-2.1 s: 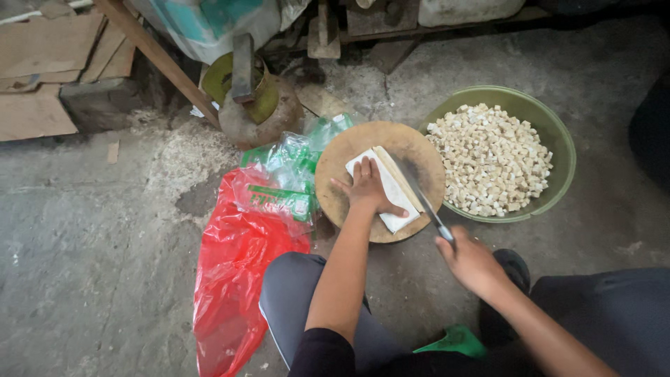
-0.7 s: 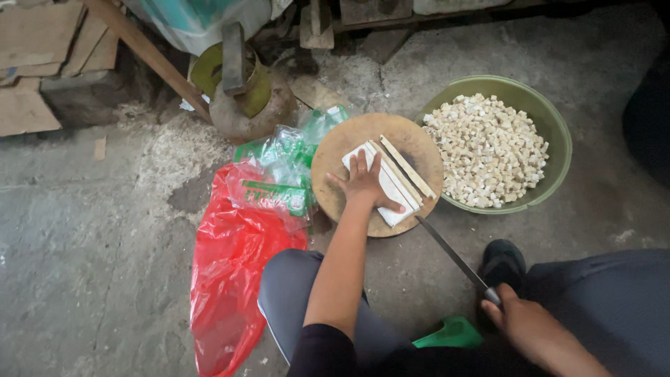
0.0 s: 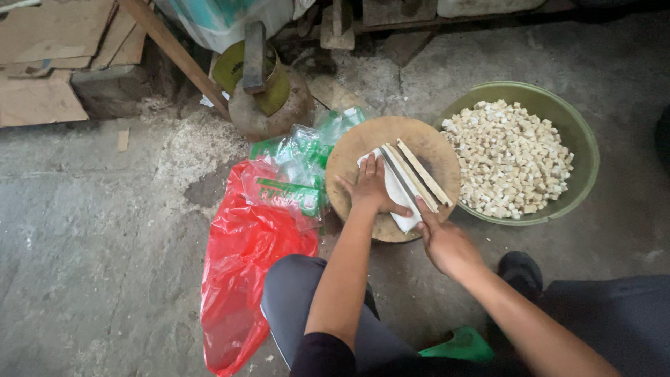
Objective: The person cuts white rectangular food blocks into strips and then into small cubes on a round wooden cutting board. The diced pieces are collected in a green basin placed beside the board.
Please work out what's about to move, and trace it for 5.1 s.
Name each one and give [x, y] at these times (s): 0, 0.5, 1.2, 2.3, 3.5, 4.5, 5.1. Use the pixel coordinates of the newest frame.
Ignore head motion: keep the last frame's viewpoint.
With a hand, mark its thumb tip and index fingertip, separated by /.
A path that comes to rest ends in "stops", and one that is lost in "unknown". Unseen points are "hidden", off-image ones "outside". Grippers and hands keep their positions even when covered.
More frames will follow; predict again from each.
large knife with wooden handle: [410, 196] [402, 191] [477, 259] [415, 209] [407, 199] [476, 291] [402, 198]
right hand: [419, 226]/[418, 197] [413, 214]/[409, 187] [500, 314]/[498, 271] [429, 242]/[425, 211] [417, 231]/[416, 204] [503, 335]/[492, 290] [413, 229]/[411, 201]

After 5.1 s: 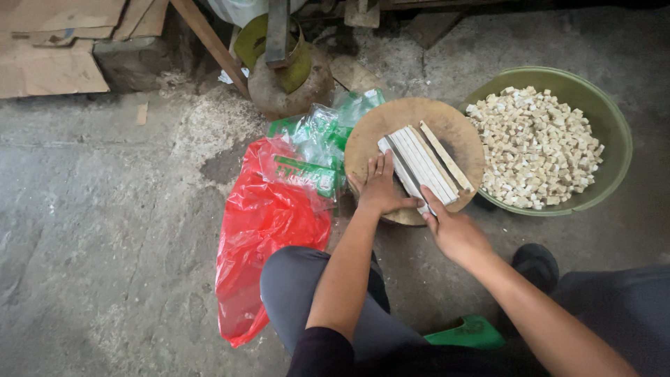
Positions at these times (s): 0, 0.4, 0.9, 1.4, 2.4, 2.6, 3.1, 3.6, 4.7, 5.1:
large knife with wooden handle: [416, 183] [416, 186] [416, 179] [415, 195] [493, 200] [452, 140] [460, 144] stops
left hand: [419, 209]/[385, 150] [419, 210]/[389, 151] [420, 208]/[390, 154] [416, 207]/[388, 155] [408, 197]/[381, 149] [412, 170]/[375, 142] [391, 156]/[388, 160] [391, 158]/[391, 159] [397, 164]/[393, 162] [397, 161]/[392, 159]
right hand: [426, 216]/[425, 187] [424, 218]/[425, 189] [425, 213]/[423, 183] [436, 235]/[433, 204] [499, 232]/[497, 193] [476, 182]/[463, 156] [442, 150]/[448, 153] [430, 162]/[434, 152] [434, 155]/[438, 147] [430, 165]/[429, 158]

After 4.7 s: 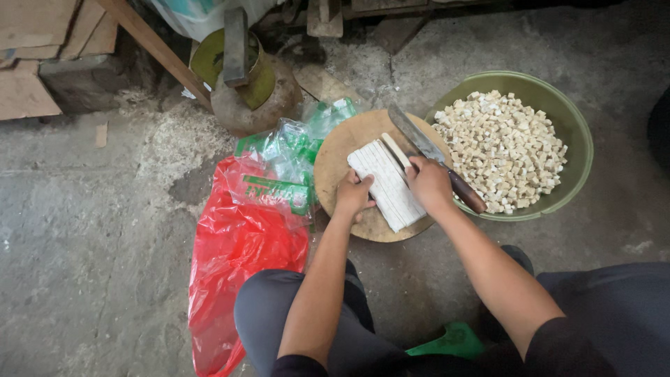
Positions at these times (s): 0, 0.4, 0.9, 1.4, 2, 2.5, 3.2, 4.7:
large knife with wooden handle: [432, 155] [432, 155] [432, 155] [432, 155] [425, 172] stops
left hand: [372, 177]/[368, 176] [372, 175]/[367, 172] [418, 185]/[366, 154] [408, 195]/[394, 151] [414, 196]/[388, 152] [395, 220]/[352, 154] [386, 227]/[350, 181] [409, 192]/[400, 156]
right hand: [408, 168]/[412, 159] [404, 177]/[404, 170] [378, 217]/[381, 204] [404, 221]/[394, 210] [440, 202]/[445, 185] stops

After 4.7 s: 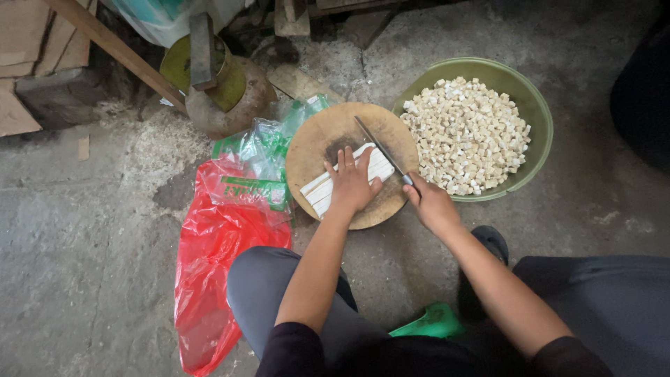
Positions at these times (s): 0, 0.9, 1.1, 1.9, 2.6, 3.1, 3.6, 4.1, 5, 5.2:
large knife with wooden handle: [390, 160] [381, 163] [379, 159] [382, 161] [384, 162] [375, 161] [410, 151] [381, 168] [418, 147] [398, 158]
left hand: [380, 181]/[368, 146] [375, 183]/[372, 157] [374, 182]/[372, 157] [374, 185]/[371, 163] [375, 185]/[372, 162] [376, 185]/[372, 163] [377, 184]/[373, 176] [374, 186]/[370, 166] stops
right hand: [405, 187]/[410, 173] [401, 198]/[395, 175] [402, 198]/[396, 174] [400, 191]/[398, 173] [403, 198]/[401, 178] [395, 199]/[391, 175] [418, 172]/[418, 154] [400, 205]/[396, 180] [428, 170]/[429, 153] [414, 186]/[412, 166]

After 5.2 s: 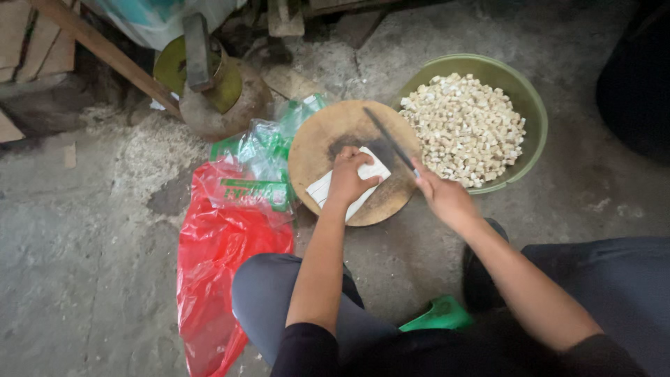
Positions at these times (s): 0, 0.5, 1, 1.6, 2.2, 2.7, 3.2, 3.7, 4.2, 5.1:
large knife with wooden handle: [401, 153] [382, 167] [397, 149] [407, 159] [383, 168] [380, 165] [378, 171] [384, 167] [394, 159] [383, 172]
left hand: [378, 182]/[371, 165] [382, 181]/[373, 162] [382, 180]/[378, 174] [376, 191]/[370, 162] [374, 189]/[369, 166] [375, 190]/[364, 166] [374, 191]/[366, 168] [377, 190]/[368, 174] [377, 190]/[374, 185] [370, 194]/[361, 171]
right hand: [418, 181]/[415, 161] [404, 204]/[398, 177] [416, 173]/[413, 159] [424, 189]/[423, 168] [406, 206]/[400, 180] [396, 187]/[392, 168] [399, 211]/[394, 184] [405, 190]/[401, 173] [414, 190]/[412, 169] [404, 208]/[402, 185]

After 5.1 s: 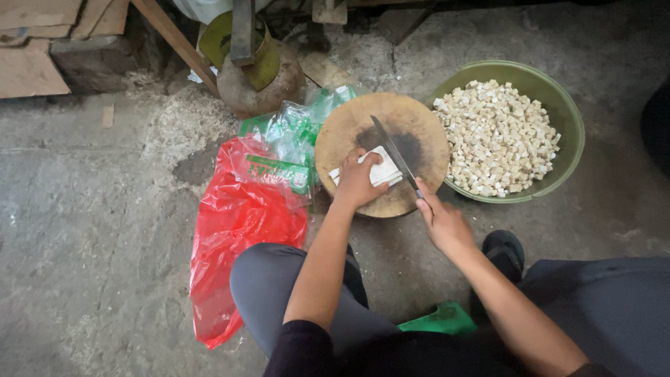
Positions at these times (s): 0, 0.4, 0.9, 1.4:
large knife with wooden handle: [402, 164] [397, 165] [390, 159] [395, 170]

